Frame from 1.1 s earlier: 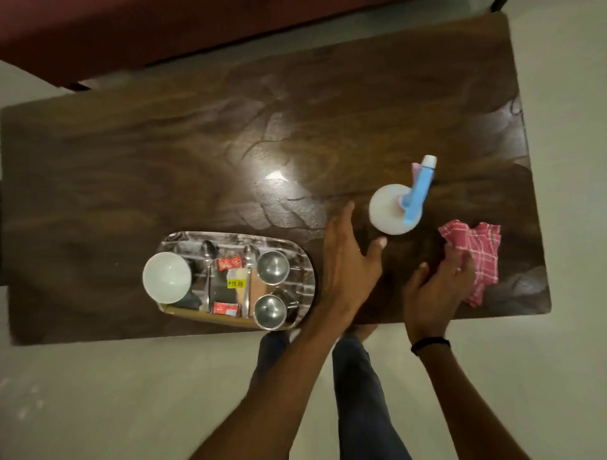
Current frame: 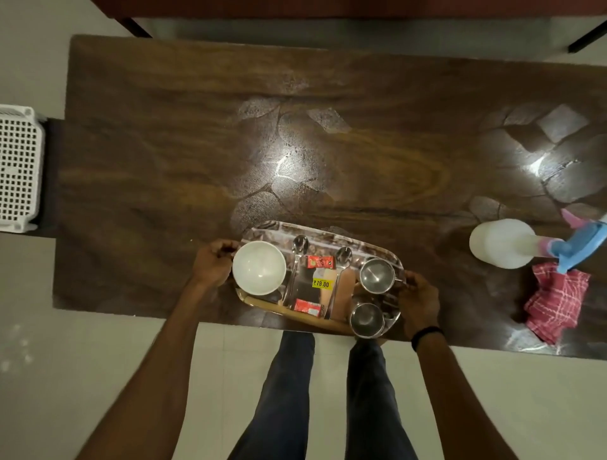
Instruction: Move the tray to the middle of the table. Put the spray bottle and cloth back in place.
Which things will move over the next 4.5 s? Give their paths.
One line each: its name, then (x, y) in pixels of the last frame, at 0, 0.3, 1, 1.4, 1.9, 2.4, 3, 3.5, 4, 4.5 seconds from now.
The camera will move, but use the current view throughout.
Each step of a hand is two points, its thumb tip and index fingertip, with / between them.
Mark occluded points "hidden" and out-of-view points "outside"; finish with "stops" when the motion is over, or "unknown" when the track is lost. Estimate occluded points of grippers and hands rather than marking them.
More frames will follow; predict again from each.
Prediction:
patterned serving tray with bowl and cups: (319, 280) (320, 250) (319, 185) (320, 185) (320, 185) (326, 188) stops
white spray bottle with blue nozzle: (531, 244) (531, 244) (531, 244) (531, 244) (531, 244) (531, 244) (532, 241) (520, 246) (346, 261) outside
red checked cloth: (557, 302) (557, 302) (557, 302) (557, 302) (557, 302) (557, 302) (555, 284) (546, 282) (452, 233) (43, 259)
left hand: (226, 260)/(239, 250) (222, 241)/(232, 228) (235, 180)/(237, 171) (235, 180)/(237, 170) (234, 183)/(234, 174) (303, 219)/(293, 204) (598, 274)/(562, 208) (587, 249)/(548, 217) (382, 276)/(349, 243) outside
right hand: (396, 288)/(391, 278) (402, 246)/(398, 238) (394, 172)/(392, 165) (395, 171)/(394, 163) (392, 169)/(398, 164) (421, 241)/(420, 231) (532, 280)/(586, 275) (546, 294)/(574, 279) (445, 276)/(467, 224) (7, 331)/(16, 255)

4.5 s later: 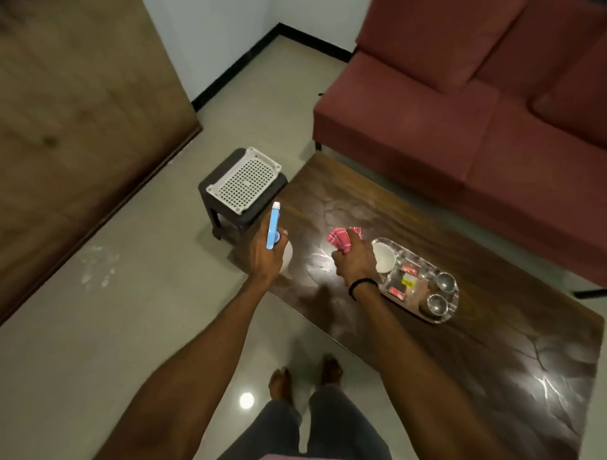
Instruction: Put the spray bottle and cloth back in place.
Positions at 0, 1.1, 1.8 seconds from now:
white spray bottle with blue nozzle: (278, 241) (228, 180) (231, 183)
red checked cloth: (343, 239) (250, 163) (252, 169)
left hand: (287, 228)/(274, 224) (229, 157)/(217, 160) (229, 160)/(215, 163)
right hand: (336, 254)/(342, 234) (251, 171)/(250, 158) (240, 174)/(248, 165)

